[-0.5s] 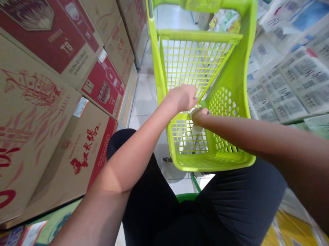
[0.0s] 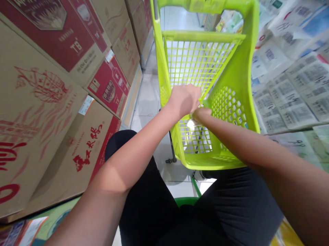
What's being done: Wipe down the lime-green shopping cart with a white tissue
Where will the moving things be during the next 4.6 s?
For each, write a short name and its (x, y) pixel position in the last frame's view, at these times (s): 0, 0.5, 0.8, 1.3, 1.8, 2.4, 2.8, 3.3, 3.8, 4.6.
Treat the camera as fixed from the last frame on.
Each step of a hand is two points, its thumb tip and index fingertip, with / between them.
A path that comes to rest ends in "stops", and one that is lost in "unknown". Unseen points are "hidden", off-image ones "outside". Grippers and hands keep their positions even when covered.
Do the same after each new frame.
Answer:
lime-green shopping cart: (206, 87) (208, 85) (207, 82) (207, 78) (203, 75) (195, 68) (192, 64) (202, 63) (205, 61) (211, 60)
white tissue: (194, 120) (200, 93) (210, 93) (224, 97) (283, 86) (197, 119) (192, 118) (236, 101) (227, 94) (231, 84)
left hand: (197, 100)/(198, 99) (193, 64)/(199, 66) (197, 65)/(203, 64) (187, 60)/(192, 62) (176, 77)/(178, 58) (173, 71)/(171, 57) (171, 76)/(169, 62) (193, 84)/(195, 72) (214, 86)/(214, 79) (209, 76)/(219, 64)
right hand: (190, 119)/(195, 116) (198, 81)/(193, 84) (210, 79)/(203, 86) (257, 81)/(233, 78) (276, 100)/(248, 87) (201, 117)/(208, 115) (189, 117)/(196, 114) (230, 103)/(233, 110) (226, 89)/(224, 94) (231, 77)/(219, 81)

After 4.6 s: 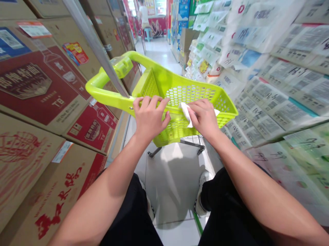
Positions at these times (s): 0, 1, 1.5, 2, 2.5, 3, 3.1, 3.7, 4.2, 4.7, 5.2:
white tissue: (190, 114) (185, 117) (180, 122) (180, 123) (193, 122) (193, 122) (189, 122) (183, 121) (200, 124) (186, 120) (190, 122)
left hand: (169, 112)/(174, 101) (163, 111)/(171, 107) (161, 114)/(163, 120) (168, 120)/(171, 117) (164, 113)/(170, 110) (163, 114)/(170, 110) (164, 112)/(170, 110) (159, 107)/(162, 108) (163, 110)/(164, 110) (160, 107)/(159, 108) (165, 109)/(164, 108)
right hand: (186, 110)/(182, 111) (197, 122)/(197, 119) (176, 116)/(177, 107) (188, 121)/(189, 106) (219, 120)/(217, 118) (223, 114)/(215, 109) (206, 114)/(199, 110) (178, 118)/(184, 117) (188, 121)/(198, 117) (179, 119)/(174, 110) (182, 115)/(185, 102)

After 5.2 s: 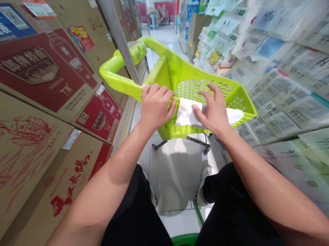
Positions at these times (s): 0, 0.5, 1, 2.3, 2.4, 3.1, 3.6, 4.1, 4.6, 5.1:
lime-green shopping cart: (176, 90) (177, 91) (177, 90) (176, 90) (174, 89) (172, 90) (168, 91) (171, 88) (174, 90) (171, 89)
white tissue: (200, 114) (204, 118) (206, 118) (195, 112) (198, 113) (209, 111) (206, 113) (198, 113) (198, 112) (215, 115)
left hand: (176, 99)/(175, 99) (173, 101)/(173, 99) (170, 104)/(171, 98) (176, 103)/(177, 98) (173, 102)/(172, 97) (175, 102)/(175, 91) (167, 103)/(166, 98) (167, 101)/(165, 95) (173, 101)/(174, 95) (170, 101)/(170, 95)
right hand: (193, 106)/(196, 94) (197, 106)/(204, 112) (187, 108)/(198, 111) (187, 104)/(191, 106) (194, 104)/(198, 108) (180, 108)/(184, 95) (192, 104)/(196, 106) (190, 102)/(194, 104) (184, 103)/(187, 101) (210, 102)/(212, 110)

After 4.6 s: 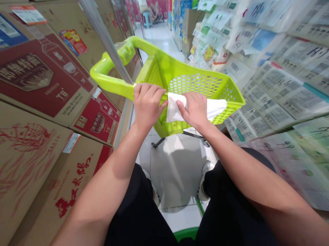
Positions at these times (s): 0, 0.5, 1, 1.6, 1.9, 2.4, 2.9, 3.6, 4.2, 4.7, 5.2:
white tissue: (192, 109) (210, 111) (189, 109) (207, 106) (194, 107) (201, 109) (199, 109) (190, 111) (199, 110) (206, 109) (187, 109)
left hand: (167, 99)/(167, 94) (165, 100)/(164, 94) (166, 100)/(168, 96) (171, 100)/(173, 95) (169, 100)/(170, 95) (166, 101)/(167, 97) (166, 100)/(163, 95) (168, 103)/(168, 97) (170, 101)/(169, 97) (158, 101)/(163, 94) (163, 101)/(169, 97)
right hand: (177, 101)/(181, 98) (204, 99)/(207, 106) (177, 109)/(177, 97) (190, 100)/(191, 97) (186, 100)/(184, 98) (186, 104)/(191, 103) (186, 102)/(194, 104) (170, 107)/(172, 101) (181, 107)/(192, 104) (191, 106)/(200, 104) (168, 102)/(179, 101)

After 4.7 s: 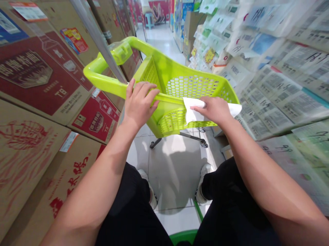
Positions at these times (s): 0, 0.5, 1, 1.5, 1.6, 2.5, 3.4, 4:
white tissue: (206, 111) (187, 110) (202, 110) (189, 110) (199, 110) (201, 110) (208, 110) (184, 108)
left hand: (157, 101)/(162, 94) (163, 101)/(169, 97) (160, 99)/(164, 94) (160, 100)/(164, 94) (158, 99)/(161, 92) (160, 99)/(161, 91) (154, 97)/(157, 90) (163, 101)/(168, 96)
right hand: (191, 107)/(200, 106) (168, 103)/(179, 102) (185, 105)/(195, 105) (175, 103)/(183, 102) (187, 99)/(192, 103) (193, 95)/(199, 103) (205, 96)/(208, 104) (171, 97)/(174, 101)

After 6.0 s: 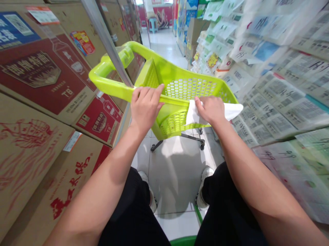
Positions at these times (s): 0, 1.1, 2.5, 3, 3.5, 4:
white tissue: (209, 112) (206, 112) (186, 112) (196, 113) (198, 114) (190, 114)
left hand: (163, 102)/(164, 86) (163, 102)/(168, 97) (163, 103)/(168, 98) (165, 103)/(170, 99) (162, 105)/(167, 97) (169, 105)/(174, 102)
right hand: (194, 99)/(199, 106) (197, 102)/(205, 106) (181, 106)/(183, 103) (188, 107)/(191, 101) (192, 107)/(197, 108) (178, 111)/(186, 104)

